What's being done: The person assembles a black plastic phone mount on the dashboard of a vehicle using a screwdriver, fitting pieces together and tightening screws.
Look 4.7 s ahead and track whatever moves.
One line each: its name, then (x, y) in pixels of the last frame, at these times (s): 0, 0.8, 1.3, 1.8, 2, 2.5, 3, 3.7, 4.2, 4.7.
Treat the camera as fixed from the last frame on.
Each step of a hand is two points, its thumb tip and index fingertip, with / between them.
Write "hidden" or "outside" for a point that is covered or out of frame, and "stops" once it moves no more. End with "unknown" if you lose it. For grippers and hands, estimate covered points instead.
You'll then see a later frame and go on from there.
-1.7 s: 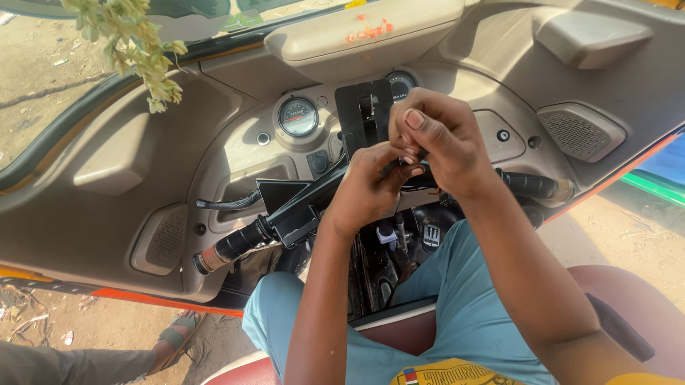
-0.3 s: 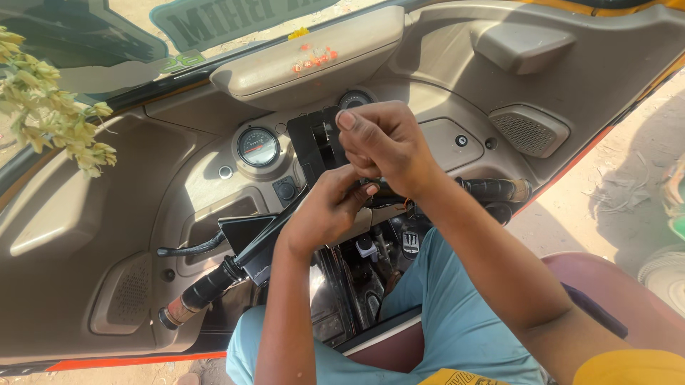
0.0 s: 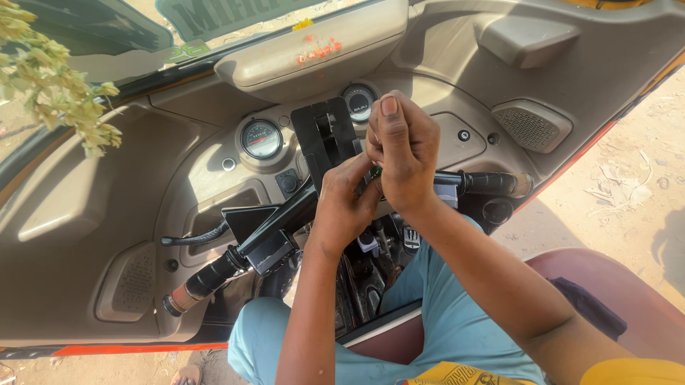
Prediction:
black plastic phone mount: (329, 144) (335, 144) (334, 149) (326, 149) (330, 150) (330, 148) (335, 154) (340, 140) (317, 131) (326, 139)
left hand: (386, 182)/(381, 163) (368, 202)/(378, 178) (364, 195)/(380, 183) (381, 192)/(383, 186) (377, 198)/(388, 185) (381, 186)/(379, 177) (387, 192)/(389, 185) (398, 207)/(397, 188) (387, 170)/(380, 151) (394, 197)/(393, 157)
right hand: (390, 100)/(386, 137) (379, 135)/(371, 169) (355, 155)/(386, 186) (353, 146)/(368, 174) (374, 130)/(396, 192) (378, 127)/(382, 168) (385, 124)/(397, 167) (380, 126)/(400, 188) (365, 104)/(366, 155) (351, 147)/(379, 179)

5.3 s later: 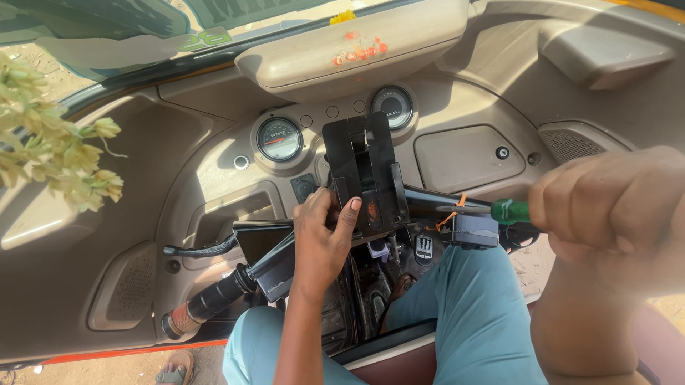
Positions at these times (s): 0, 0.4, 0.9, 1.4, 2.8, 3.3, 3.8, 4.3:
green-handled screwdriver: (512, 212) (495, 217) (472, 238) (457, 251) (436, 202) stops
left hand: (358, 201)/(345, 210) (359, 202)/(340, 215) (352, 194)/(343, 212) (353, 196)/(350, 204) (325, 154)/(328, 133) (352, 167)/(359, 153) (350, 164)/(355, 150) (351, 148)/(348, 142)
right hand: (569, 243)/(637, 240) (547, 164)/(533, 198) (392, 197)/(401, 186) (390, 191)/(390, 188) (379, 136)/(387, 141) (380, 136)/(385, 141) stops

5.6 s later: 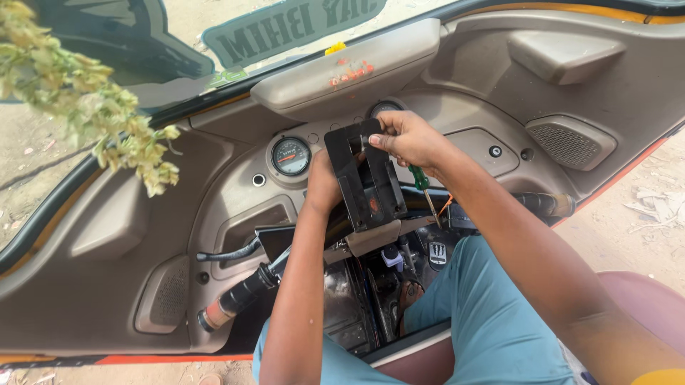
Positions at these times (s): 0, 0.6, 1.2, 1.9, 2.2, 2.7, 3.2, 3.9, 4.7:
green-handled screwdriver: (424, 189) (422, 187) (427, 186) (409, 189) (415, 181) (425, 179) (425, 169) hidden hidden
left hand: (362, 158)/(358, 150) (355, 158)/(354, 146) (345, 155)/(348, 146) (341, 153)/(350, 140) (338, 163)/(344, 143) (345, 158)/(348, 147) (345, 158)/(348, 150) (350, 158)/(352, 149) (315, 157)/(320, 144)
right hand: (370, 139)/(373, 143) (370, 136)/(377, 141) (381, 108)/(379, 132) (377, 97)/(374, 137) (372, 98)/(374, 130) (379, 148)/(375, 147) (379, 142)/(370, 135) (366, 154)/(360, 147) (365, 152)/(361, 146)

